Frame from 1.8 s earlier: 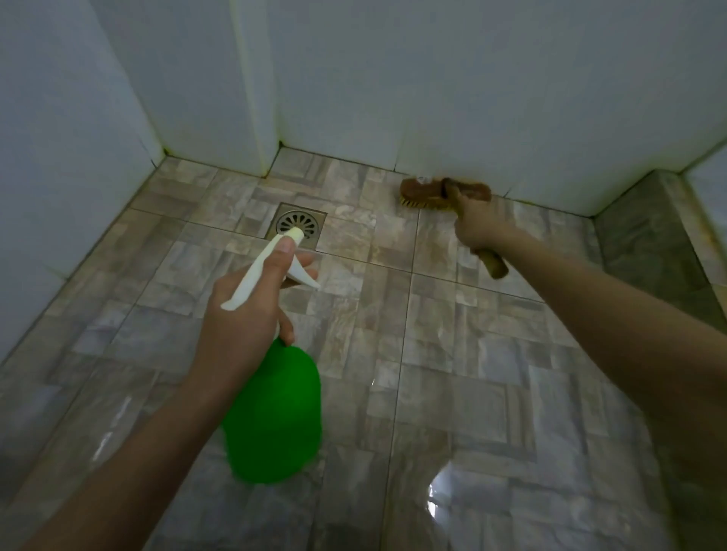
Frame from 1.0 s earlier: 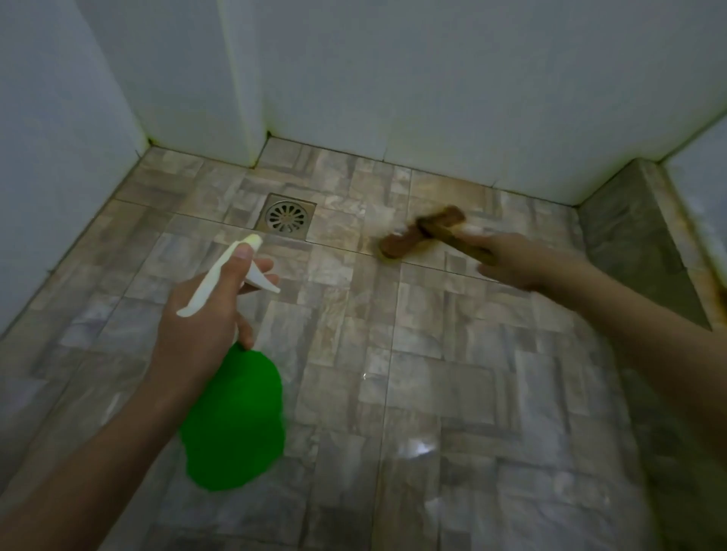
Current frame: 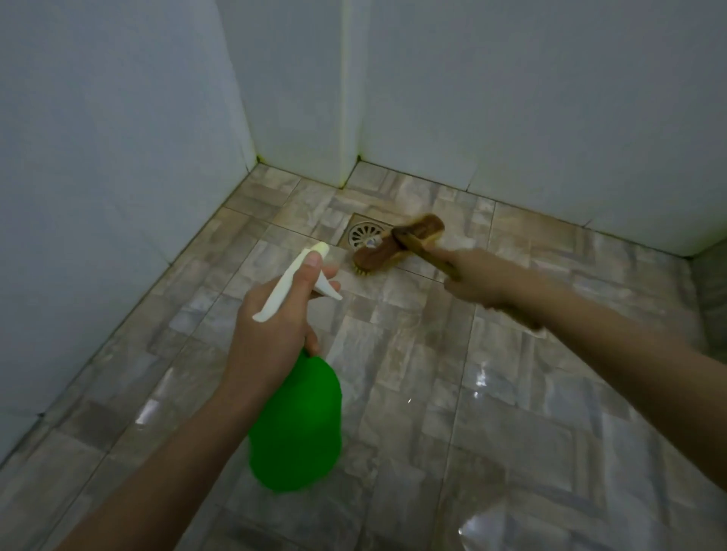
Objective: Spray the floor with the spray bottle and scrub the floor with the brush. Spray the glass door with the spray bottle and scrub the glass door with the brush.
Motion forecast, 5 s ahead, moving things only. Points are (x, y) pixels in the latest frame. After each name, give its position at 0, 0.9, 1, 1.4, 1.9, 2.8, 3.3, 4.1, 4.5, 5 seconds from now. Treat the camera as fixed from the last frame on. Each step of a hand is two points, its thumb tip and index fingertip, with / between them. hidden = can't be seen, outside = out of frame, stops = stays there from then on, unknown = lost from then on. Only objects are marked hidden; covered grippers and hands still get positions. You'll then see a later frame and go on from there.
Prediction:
green spray bottle: (296, 404) (267, 418) (267, 420) (256, 420) (237, 424) (244, 388) hidden hidden hidden hidden
wooden scrub brush: (412, 245) (405, 266) (410, 242) (409, 214) (395, 227) (413, 216) hidden hidden hidden hidden
left hand: (314, 246)/(346, 266) (310, 259)/(315, 310) (310, 257)/(320, 305) (295, 248)/(304, 289) (267, 257)/(285, 283) (246, 196)/(295, 203) unknown
right hand: (448, 275)/(422, 243) (433, 298)/(407, 250) (430, 272)/(406, 223) (416, 251)/(407, 195) (417, 268)/(396, 213) (425, 241)/(414, 208) unknown

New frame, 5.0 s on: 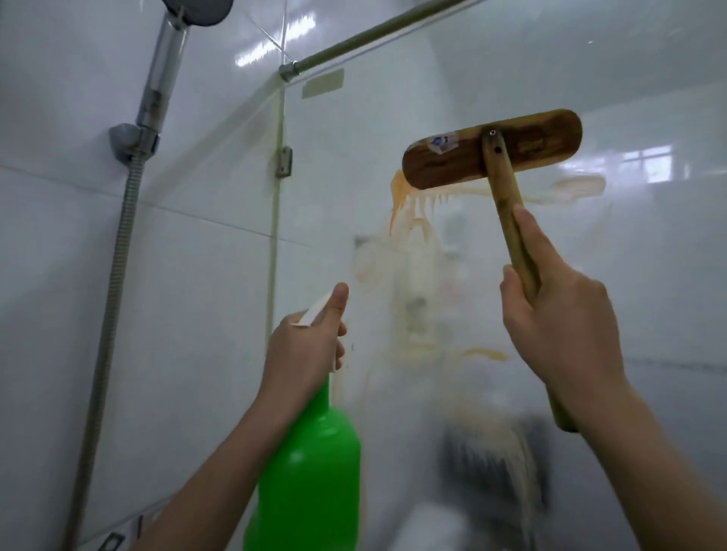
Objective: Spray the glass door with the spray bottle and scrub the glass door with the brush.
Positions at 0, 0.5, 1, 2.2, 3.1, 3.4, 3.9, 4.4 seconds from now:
green spray bottle: (310, 452) (350, 493) (387, 390) (356, 320) (442, 382) (463, 461) (433, 530) (403, 517)
wooden scrub brush: (502, 176) (535, 211) (579, 236) (518, 200) (647, 210) (635, 188) (623, 227) (578, 260)
left hand: (342, 285)/(345, 332) (376, 312)/(394, 354) (377, 226)/(396, 268) (360, 182)/(376, 214) (459, 219)/(475, 256) (495, 286)/(509, 329) (456, 347)/(473, 391) (415, 346)/(433, 388)
right hand: (507, 267)/(527, 200) (551, 309)/(570, 234) (602, 336)/(613, 252) (545, 275)/(540, 208) (682, 307)/(687, 219) (668, 271)/(668, 186) (650, 313)/(654, 235) (604, 354)/(613, 278)

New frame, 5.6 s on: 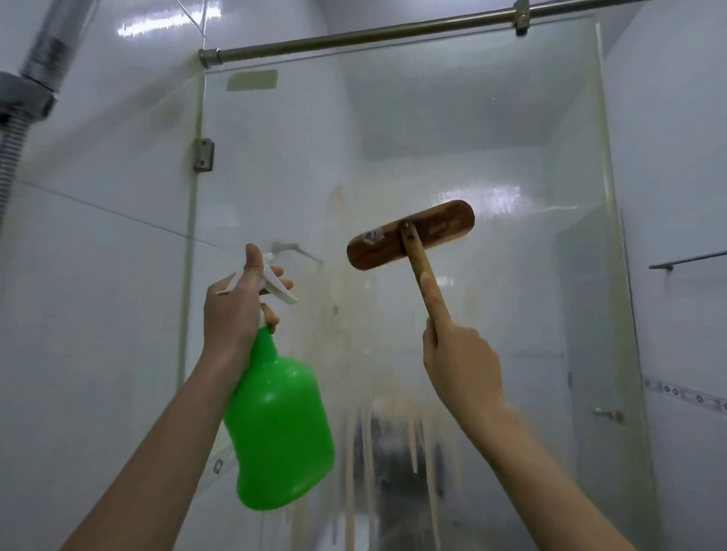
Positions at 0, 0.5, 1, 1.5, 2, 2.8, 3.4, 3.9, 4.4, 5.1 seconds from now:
green spray bottle: (276, 404) (202, 449) (166, 493) outside outside outside outside outside outside outside
wooden scrub brush: (416, 250) (328, 194) (311, 208) (318, 324) (292, 408) (342, 395) (378, 325) (455, 228) (519, 293) (484, 433)
left hand: (251, 241)/(281, 270) (170, 266)/(213, 293) (141, 300)/(189, 324) (127, 360)/(171, 374) (113, 384)/(162, 395) (147, 385)/(195, 402) (231, 371)/(266, 386) (307, 367)/(339, 384) (351, 418)/(377, 427) outside
right hand: (428, 312)/(433, 253) (353, 258)/(337, 199) (337, 275)/(325, 217) (331, 408)/(334, 347) (305, 487)/(305, 423) (349, 472)/(351, 413) (384, 397)/(389, 343) (453, 288)/(463, 239) (519, 370)/(533, 318) (492, 531)/(500, 469)

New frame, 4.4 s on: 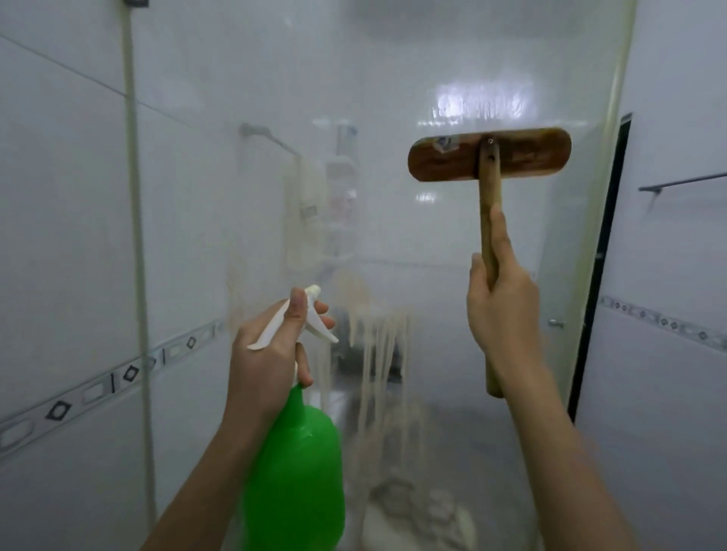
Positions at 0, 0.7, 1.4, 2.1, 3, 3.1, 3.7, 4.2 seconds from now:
green spray bottle: (294, 457) outside (196, 530) outside outside outside outside outside
wooden scrub brush: (490, 178) (432, 316) (356, 344) (200, 297) (181, 262) (217, 286) (354, 422) (388, 395)
left hand: (295, 287)/(324, 300) (321, 411)/(339, 440) (161, 367)/(196, 394) (77, 384)/(126, 402) (54, 389)/(103, 384) (67, 389)/(113, 389) (185, 439)/(220, 439) (257, 463)/(282, 462)
right hand: (476, 259)/(499, 206) (426, 393)/(441, 346) (355, 421)/(364, 375) (227, 366)/(223, 322) (210, 328)/(204, 282) (240, 358)/(240, 312) (360, 510)/(368, 461) (389, 481)/(398, 437)

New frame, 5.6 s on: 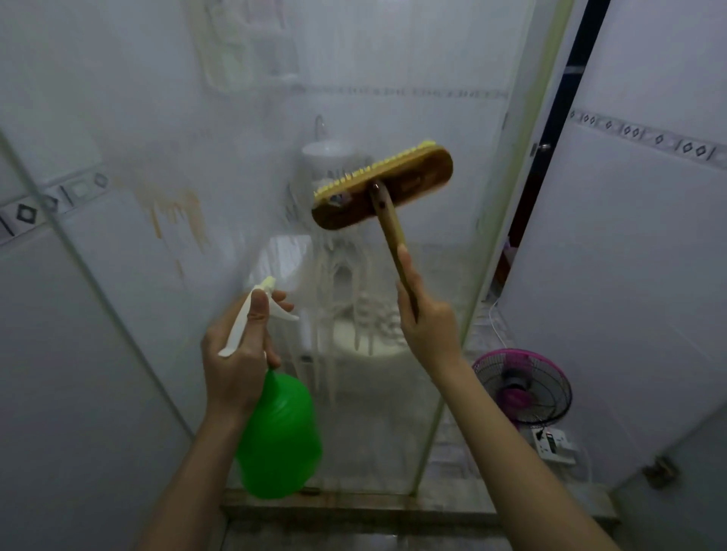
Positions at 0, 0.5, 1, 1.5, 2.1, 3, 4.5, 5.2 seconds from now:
green spray bottle: (277, 417) (202, 434) (78, 455) outside (23, 465) (172, 450) (300, 501) (304, 499)
wooden scrub brush: (385, 206) (318, 257) (266, 280) (200, 298) (53, 171) (256, 147) (323, 271) (352, 383)
left hand: (251, 290)/(280, 294) (150, 301)/(193, 301) (2, 323)/(62, 314) outside outside (144, 331)/(172, 329) (259, 404)/(281, 399) (285, 434)/(297, 440)
right hand: (402, 286)/(413, 244) (355, 322)/(346, 286) (305, 349)/(286, 303) (246, 353)/(213, 311) (116, 240)/(95, 195) (284, 235)/(289, 189) (348, 337)/(348, 301) (362, 412)/(366, 390)

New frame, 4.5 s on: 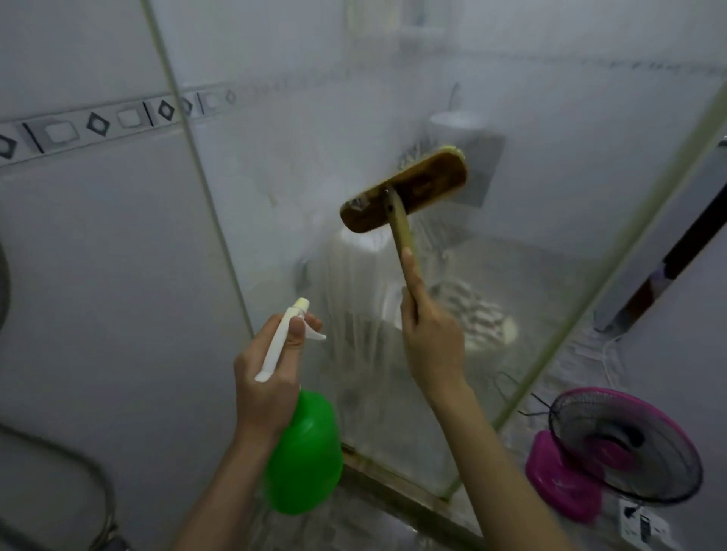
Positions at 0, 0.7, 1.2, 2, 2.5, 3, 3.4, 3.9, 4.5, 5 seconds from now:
green spray bottle: (302, 432) (328, 445) (314, 440) (223, 409) (209, 433) (233, 435) (245, 444) (280, 471) (316, 496) (328, 505)
wooden scrub brush: (399, 210) (403, 349) (349, 317) (300, 303) (248, 257) (252, 263) (322, 278) (381, 317) (437, 382) (453, 436)
left hand: (290, 320)/(315, 327) (325, 376)/(336, 387) (297, 372)/(314, 382) (193, 348)/(216, 342) (168, 373)/(191, 374) (200, 373)/(222, 372) (221, 388)/(243, 380) (270, 402)/(288, 409) (315, 430)/(332, 431) (330, 440)/(345, 440)
right hand: (408, 292)/(418, 252) (407, 385)/(417, 363) (361, 343)/(364, 320) (318, 331)/(317, 306) (277, 281)/(259, 255) (281, 284)/(266, 261) (336, 307)/(339, 280) (386, 344)/(394, 319) (432, 410)/(446, 396) (441, 464)/(453, 455)

